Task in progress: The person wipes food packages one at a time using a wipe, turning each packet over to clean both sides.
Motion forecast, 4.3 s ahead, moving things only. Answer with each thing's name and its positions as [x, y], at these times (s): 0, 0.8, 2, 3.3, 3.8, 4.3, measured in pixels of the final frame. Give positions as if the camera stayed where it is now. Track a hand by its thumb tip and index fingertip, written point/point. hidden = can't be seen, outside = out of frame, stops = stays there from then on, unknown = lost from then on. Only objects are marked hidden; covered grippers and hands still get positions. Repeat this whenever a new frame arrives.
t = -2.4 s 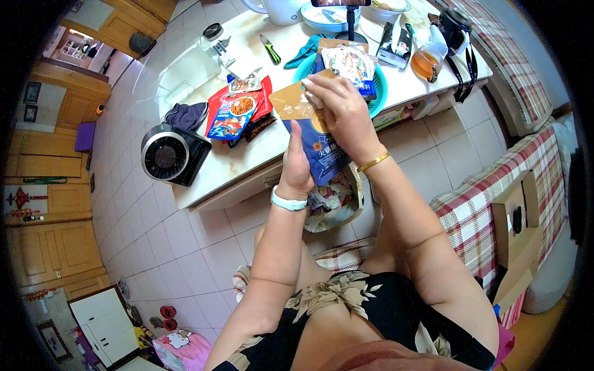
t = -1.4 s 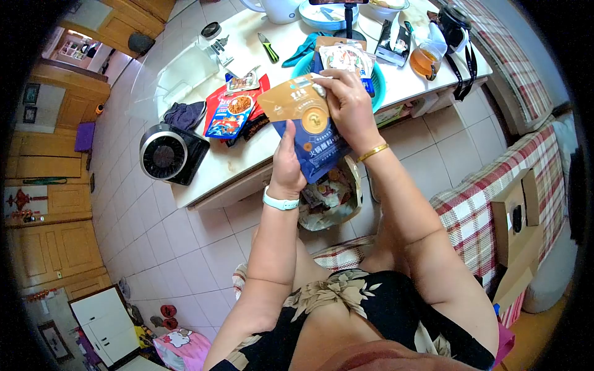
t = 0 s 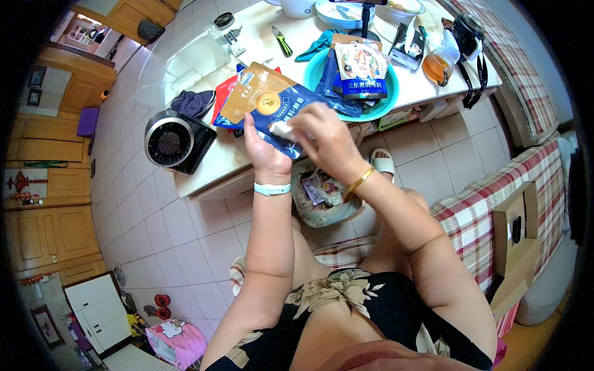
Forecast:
navy and tan food pouch: [271, 109] [304, 84] [324, 82] [354, 73] stops
red and blue sauce packet: [223, 113] [223, 113] [223, 113] [240, 102] [274, 108] [299, 127]
small white wipe: [282, 129] [338, 87] hidden [322, 115] [315, 96] [307, 98]
left hand: [244, 113]/[266, 94] [257, 108]/[251, 92] [342, 130]/[307, 84] [239, 109]/[235, 109] [236, 115]/[246, 103] [272, 117]/[296, 107]
right hand: [299, 134]/[297, 125] [328, 101]/[334, 88] [338, 96]/[344, 105] [312, 111]/[311, 107] [324, 94]/[320, 88] [315, 105]/[311, 95]

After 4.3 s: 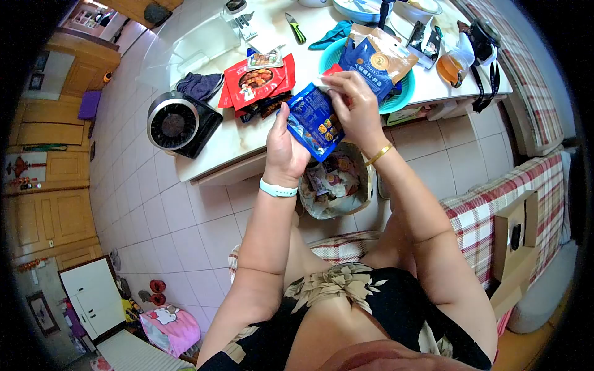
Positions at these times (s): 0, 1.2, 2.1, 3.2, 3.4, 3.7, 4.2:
red and blue sauce packet: [315, 114] [302, 98] [323, 132] [325, 140] [312, 130] [304, 129] [315, 136]
small white wipe: [324, 85] [294, 114] [347, 94] [314, 100] [327, 91] [347, 78] [313, 101]
left hand: [286, 102]/[312, 93] [243, 104]/[264, 77] [299, 111]/[316, 96] [312, 113]/[317, 95] [293, 109]/[298, 91] [283, 107]/[290, 90] [290, 107]/[304, 98]
right hand: [332, 93]/[329, 82] [308, 126]/[303, 119] [337, 97]/[337, 91] [327, 108]/[324, 101] [344, 96]/[341, 90] [355, 83]/[353, 72] [326, 110]/[320, 104]

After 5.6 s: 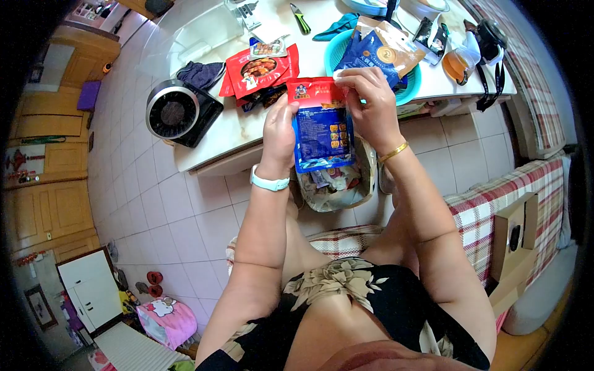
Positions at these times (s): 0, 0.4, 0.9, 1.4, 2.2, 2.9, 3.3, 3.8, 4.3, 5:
red and blue sauce packet: [321, 124] [319, 124] [309, 122] [311, 116] [305, 90] [319, 115] [323, 127] [327, 117] [321, 117] [277, 103]
small white wipe: [343, 81] [321, 78] [300, 92] [338, 91] [295, 105] [326, 75] [300, 93] [341, 65] [343, 68] [280, 131]
left hand: [297, 105]/[310, 87] [295, 103]/[306, 85] [284, 100]/[294, 81] [277, 98]/[289, 81] [260, 109]/[309, 83] [271, 91]/[319, 74] [281, 95]/[330, 83] [283, 91]/[331, 79] [283, 91]/[320, 80] [230, 91]/[263, 71]
right hand: [348, 93]/[340, 85] [337, 97]/[326, 82] [322, 115]/[305, 101] [335, 86]/[328, 84] [303, 130]/[302, 114] [342, 94]/[331, 77] [324, 114]/[309, 99] [360, 87]/[346, 68] [361, 86]/[344, 69] [307, 141]/[290, 139]

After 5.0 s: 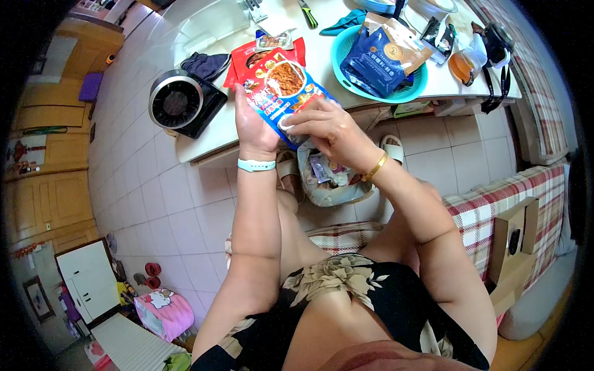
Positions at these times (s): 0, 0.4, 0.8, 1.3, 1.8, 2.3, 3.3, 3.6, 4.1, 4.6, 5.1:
red and blue sauce packet: [283, 95] [293, 99] [325, 118] [323, 125] [312, 115] [285, 96] [297, 102] [332, 66] [303, 73] [314, 74] [324, 84]
small white wipe: [286, 122] [315, 87] [327, 72] [306, 87] [296, 104] [286, 123] hidden hidden [361, 87] [308, 92] [359, 61]
left hand: [236, 81]/[270, 62] [239, 77]/[282, 59] [284, 78]/[332, 70] [287, 82]/[334, 77] [265, 78]/[314, 71] [232, 79]/[274, 60] [239, 74]/[284, 60] [285, 97]/[314, 74] [293, 81]/[306, 65] [284, 80]/[315, 73] [300, 81]/[324, 68]
right hand: [313, 134]/[296, 131] [340, 102]/[322, 92] [340, 94]/[329, 75] [326, 110]/[311, 93] [321, 121]/[301, 110] [312, 133]/[293, 131] [319, 103]/[322, 103] [357, 72]/[351, 73] [364, 67]/[359, 77] [325, 113]/[315, 101] [367, 70]/[366, 62]

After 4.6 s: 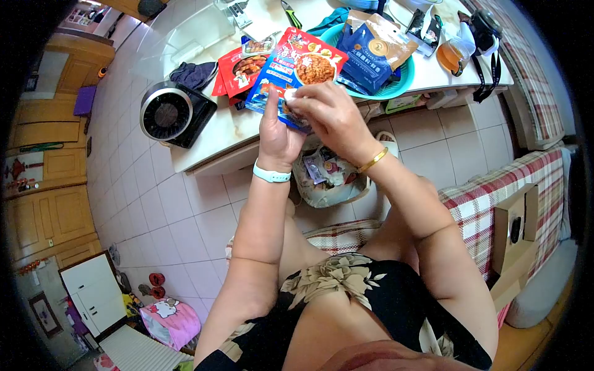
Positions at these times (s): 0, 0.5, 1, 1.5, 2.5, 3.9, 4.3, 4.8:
red and blue sauce packet: [296, 77] [306, 86] [310, 79] [323, 92] [318, 92] [331, 100] [331, 98] [319, 93]
small white wipe: [291, 96] [341, 60] [283, 108] [323, 74] [315, 75] [352, 61] [360, 57] [354, 57]
left hand: [266, 86]/[297, 75] [281, 86]/[306, 70] [251, 97]/[305, 84] [265, 94]/[317, 74] [282, 93]/[317, 78] [305, 97]/[335, 88] [303, 97]/[333, 87] [284, 93]/[318, 80]
right hand: [309, 116]/[297, 104] [350, 68]/[348, 60] [295, 126]/[289, 119] [334, 82]/[332, 73] [325, 92]/[327, 72] [354, 66]/[358, 56] [360, 60]/[362, 58] [358, 60]/[354, 63]

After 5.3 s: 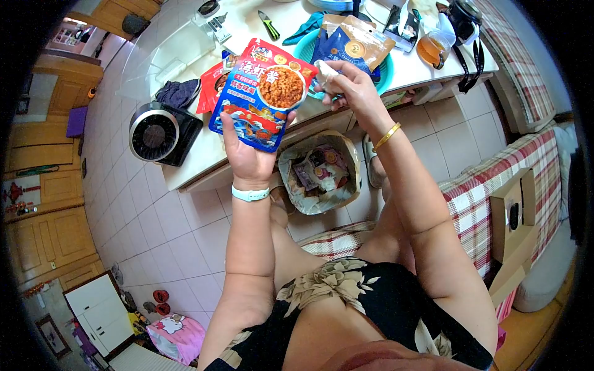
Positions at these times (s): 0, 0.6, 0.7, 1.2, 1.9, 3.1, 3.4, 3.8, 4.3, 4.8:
red and blue sauce packet: [265, 94] [281, 90] [285, 88] [289, 86] [286, 108] [296, 122] [296, 116] [263, 103] [255, 108] [291, 123]
small white wipe: [324, 74] [337, 79] [342, 80] [327, 92] [312, 79] [291, 86] [272, 99] [258, 130] [274, 99] [280, 102]
left hand: [218, 112]/[248, 85] [252, 104]/[262, 89] [257, 103]/[265, 88] [285, 136]/[243, 82] [235, 111]/[274, 80] [253, 102]/[298, 83] [259, 107]/[296, 92] [207, 109]/[238, 82] [204, 110]/[243, 78] [251, 104]/[295, 84]
right hand: [328, 72]/[322, 71] [317, 78]/[312, 72] [319, 79]/[314, 72] [307, 102]/[308, 82] [311, 84]/[307, 68] [307, 107]/[293, 87] [289, 119]/[275, 106] [283, 142]/[261, 134] [299, 116]/[279, 103] [297, 106]/[280, 93]

